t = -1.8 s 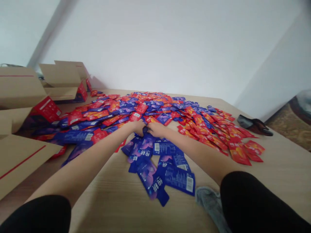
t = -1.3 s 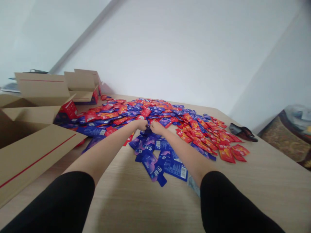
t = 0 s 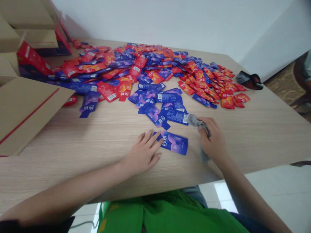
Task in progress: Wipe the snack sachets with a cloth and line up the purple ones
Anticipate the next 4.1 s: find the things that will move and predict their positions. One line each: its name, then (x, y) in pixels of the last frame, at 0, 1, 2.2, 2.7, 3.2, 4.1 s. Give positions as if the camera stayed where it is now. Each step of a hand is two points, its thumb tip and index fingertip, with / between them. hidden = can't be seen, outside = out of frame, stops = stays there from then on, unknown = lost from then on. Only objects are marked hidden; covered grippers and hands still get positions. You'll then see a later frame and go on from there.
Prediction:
grey cloth: (201, 131) (197, 152) (199, 150) (206, 150) (195, 141) (187, 141)
purple snack sachet: (172, 142) (173, 139) (175, 134) (175, 141) (172, 142) (171, 142)
left hand: (160, 155)/(163, 141) (160, 157)/(164, 142) (168, 140)/(168, 132) (167, 155)/(167, 140) (161, 153)/(165, 141) (160, 152)/(165, 143)
right hand: (198, 129)/(191, 120) (181, 146)/(174, 138) (184, 138)/(186, 127) (195, 135)/(201, 124) (178, 138)/(176, 130) (182, 140)/(175, 138)

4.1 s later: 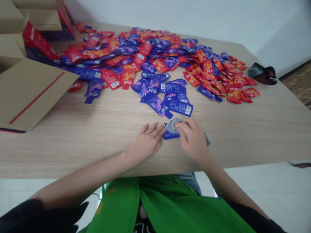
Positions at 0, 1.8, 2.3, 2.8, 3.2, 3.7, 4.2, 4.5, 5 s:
grey cloth: (187, 133) hidden (208, 135) (208, 135) (208, 135) (208, 135) (213, 128) (205, 129) (194, 137)
purple snack sachet: (171, 132) (154, 42) hidden hidden hidden hidden hidden hidden hidden
purple snack sachet: hidden hidden hidden (170, 85) (173, 102) (170, 140) (166, 129) (168, 127) (165, 129)
left hand: (159, 140)/(165, 132) (148, 42)/(152, 41) (161, 66)/(156, 68) (165, 90)/(167, 84) (156, 104)/(163, 103) (172, 153)/(168, 140) (159, 138)/(158, 127) (158, 141)/(162, 129) (156, 141)/(161, 130)
right hand: (181, 131)/(175, 129) (158, 40)/(157, 38) (169, 74)/(167, 75) (172, 91)/(169, 87) (184, 104)/(180, 107) (180, 131)/(171, 126) (195, 123)/(195, 113) (199, 115)/(197, 105) (177, 126)/(172, 118)

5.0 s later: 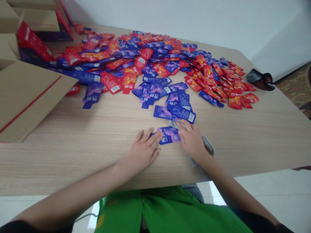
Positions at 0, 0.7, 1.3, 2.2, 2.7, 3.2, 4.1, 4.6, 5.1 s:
grey cloth: (197, 142) (196, 147) (207, 154) (219, 147) (199, 153) (198, 152) (215, 135) (204, 127) (204, 127)
purple snack sachet: (168, 135) (171, 138) (176, 132) (178, 142) (176, 140) (176, 140) (178, 135) (176, 131) (167, 33)
left hand: (159, 149)/(164, 136) (161, 149)/(167, 139) (168, 139)/(166, 132) (164, 157)/(170, 146) (165, 162)/(169, 143) (164, 158)/(169, 143) (167, 144)/(166, 143) (169, 136)/(168, 128) (160, 35)/(160, 36)
right hand: (181, 132)/(175, 124) (186, 138)/(180, 134) (185, 135)/(185, 124) (207, 135)/(207, 127) (187, 137)/(183, 133) (186, 140)/(182, 137) (211, 126)/(210, 120) (186, 132)/(179, 124) (178, 34)/(168, 27)

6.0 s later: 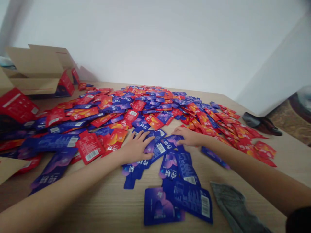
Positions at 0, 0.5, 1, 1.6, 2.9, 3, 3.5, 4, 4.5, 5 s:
grey cloth: (234, 208) (234, 208) (234, 208) (256, 231) outside outside outside outside outside outside
purple snack sachet: hidden hidden (176, 187) outside outside outside outside outside outside outside
bunch of purple sachets: (145, 152) (147, 137) stops
left hand: (153, 156)/(155, 138) (153, 130)/(153, 122) (149, 157)/(156, 158) outside outside outside outside outside outside outside/(170, 226)
right hand: (176, 144)/(170, 136) (162, 127)/(163, 122) (190, 191)/(182, 176) (229, 228)/(219, 196) (225, 213)/(222, 188) (241, 224)/(233, 201) outside/(183, 228) outside outside outside

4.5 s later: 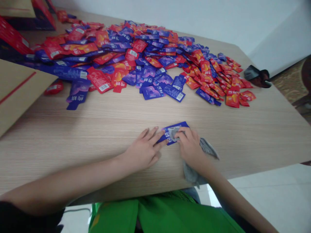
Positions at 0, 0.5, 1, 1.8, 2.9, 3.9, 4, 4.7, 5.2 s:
grey cloth: (193, 155) (200, 150) (199, 146) (194, 136) (199, 129) hidden hidden (205, 127) (205, 127)
purple snack sachet: (174, 133) (177, 131) (171, 126) (171, 125) (173, 121) (154, 23) hidden hidden hidden
purple snack sachet: (178, 83) (178, 83) (178, 83) (178, 83) (178, 83) (178, 83) (178, 83) (177, 78) (182, 68)
left hand: (159, 155)/(168, 142) (174, 138)/(163, 125) (159, 138)/(164, 131) (162, 147)/(162, 128) (163, 130)/(164, 125) (146, 25)/(151, 23) (146, 34)/(150, 31) (173, 74)/(175, 74) (171, 69)/(172, 71)
right hand: (181, 140)/(176, 139) (199, 135)/(195, 132) (205, 131)/(200, 128) (190, 124)/(184, 117) (193, 120)/(191, 115) (159, 25)/(155, 22) (158, 33)/(154, 26) unknown

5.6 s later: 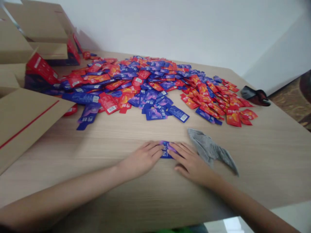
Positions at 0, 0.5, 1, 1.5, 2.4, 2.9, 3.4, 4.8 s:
grey cloth: (210, 148) (201, 153) (197, 163) (197, 165) (184, 168) (196, 185) (178, 162) (195, 156)
purple snack sachet: (168, 150) (174, 153) (174, 153) (174, 153) (175, 150) (164, 154) (163, 158) (172, 153)
left hand: (158, 157)/(163, 155) (159, 173)/(164, 155) (158, 170)/(165, 155) (158, 170)/(165, 155) (160, 173)/(165, 156) (155, 156)/(154, 143) (167, 179)/(163, 154) (168, 161)/(167, 144)
right hand: (177, 164)/(169, 151) (198, 146)/(195, 135) (191, 150)/(187, 142) (190, 151)/(185, 150) (175, 157)/(171, 153) (183, 164)/(176, 161) (174, 144)/(167, 140) (192, 138)/(188, 134)

